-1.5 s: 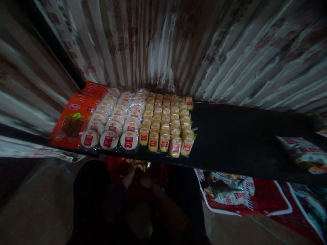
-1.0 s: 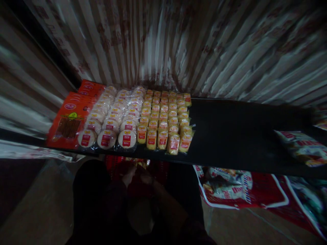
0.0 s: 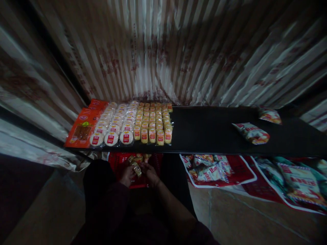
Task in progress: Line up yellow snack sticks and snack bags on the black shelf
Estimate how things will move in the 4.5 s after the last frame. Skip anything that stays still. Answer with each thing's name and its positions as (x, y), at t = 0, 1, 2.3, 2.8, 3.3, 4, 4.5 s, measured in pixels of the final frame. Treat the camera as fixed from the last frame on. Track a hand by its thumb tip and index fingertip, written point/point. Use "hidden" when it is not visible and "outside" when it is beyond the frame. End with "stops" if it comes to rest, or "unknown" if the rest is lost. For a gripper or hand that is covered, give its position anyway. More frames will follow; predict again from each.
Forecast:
yellow wrapped snack stick: (136, 169) (139, 168) (136, 169) (136, 169) (136, 169) (141, 168) (156, 164)
left hand: (135, 167)/(136, 166) (135, 168)/(136, 167) (137, 170)/(135, 167) (135, 169)/(134, 165) (136, 167)/(136, 168) (139, 169)/(139, 165) (154, 168)/(152, 160)
right hand: (140, 166)/(140, 165) (140, 172)/(139, 165) (142, 170)/(140, 166) (142, 170)/(140, 166) (141, 172)/(139, 166) (143, 170)/(142, 166) (160, 170)/(157, 163)

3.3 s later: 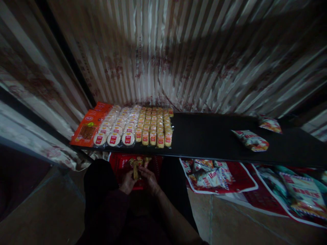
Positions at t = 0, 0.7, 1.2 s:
yellow wrapped snack stick: (135, 171) (141, 170) (155, 166)
left hand: (136, 169)/(136, 170) (139, 171)/(139, 167) (153, 169)/(151, 161)
right hand: (141, 173)/(139, 168) (143, 171)/(142, 168) (159, 171)/(157, 164)

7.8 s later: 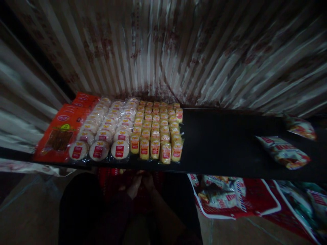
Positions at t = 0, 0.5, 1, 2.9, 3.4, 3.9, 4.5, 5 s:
yellow wrapped snack stick: hidden (142, 174) (143, 183) (136, 194) (141, 182) (144, 185) (165, 189) (194, 177)
left hand: (143, 174)/(144, 172) (141, 180)/(142, 177) (141, 188)/(142, 184) unknown
right hand: (141, 169)/(140, 169) (142, 179)/(144, 177) (143, 192)/(145, 182) (144, 193)/(142, 184) (142, 190)/(141, 184) (146, 192)/(146, 180) (166, 202)/(168, 185) (193, 187)/(193, 173)

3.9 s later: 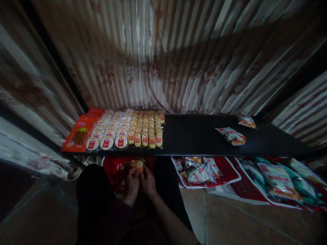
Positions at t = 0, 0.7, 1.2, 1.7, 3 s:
yellow wrapped snack stick: (139, 167) (151, 162) (167, 153) (171, 144) hidden
left hand: (138, 172)/(137, 170) (147, 170)/(149, 166) (164, 158)/(168, 154) (171, 147)/(173, 144) unknown
right hand: (141, 171)/(141, 165) (153, 168)/(154, 159) (170, 158)/(171, 152) (174, 147)/(175, 141) unknown

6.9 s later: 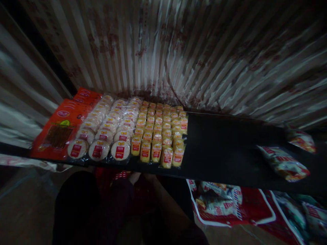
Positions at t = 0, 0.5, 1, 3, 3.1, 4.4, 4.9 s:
yellow wrapped snack stick: hidden hidden (140, 180) (134, 187) (132, 191) (126, 198) (125, 199)

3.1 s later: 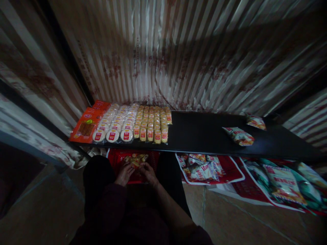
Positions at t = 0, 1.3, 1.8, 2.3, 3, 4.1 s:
yellow wrapped snack stick: (137, 164) (133, 169) (132, 168) (136, 166) (142, 162) (165, 156)
right hand: (139, 167)/(141, 167) (138, 168)/(136, 165) (138, 167)/(135, 165) (135, 172)/(134, 167) (144, 166)/(144, 159) (167, 160)/(165, 157)

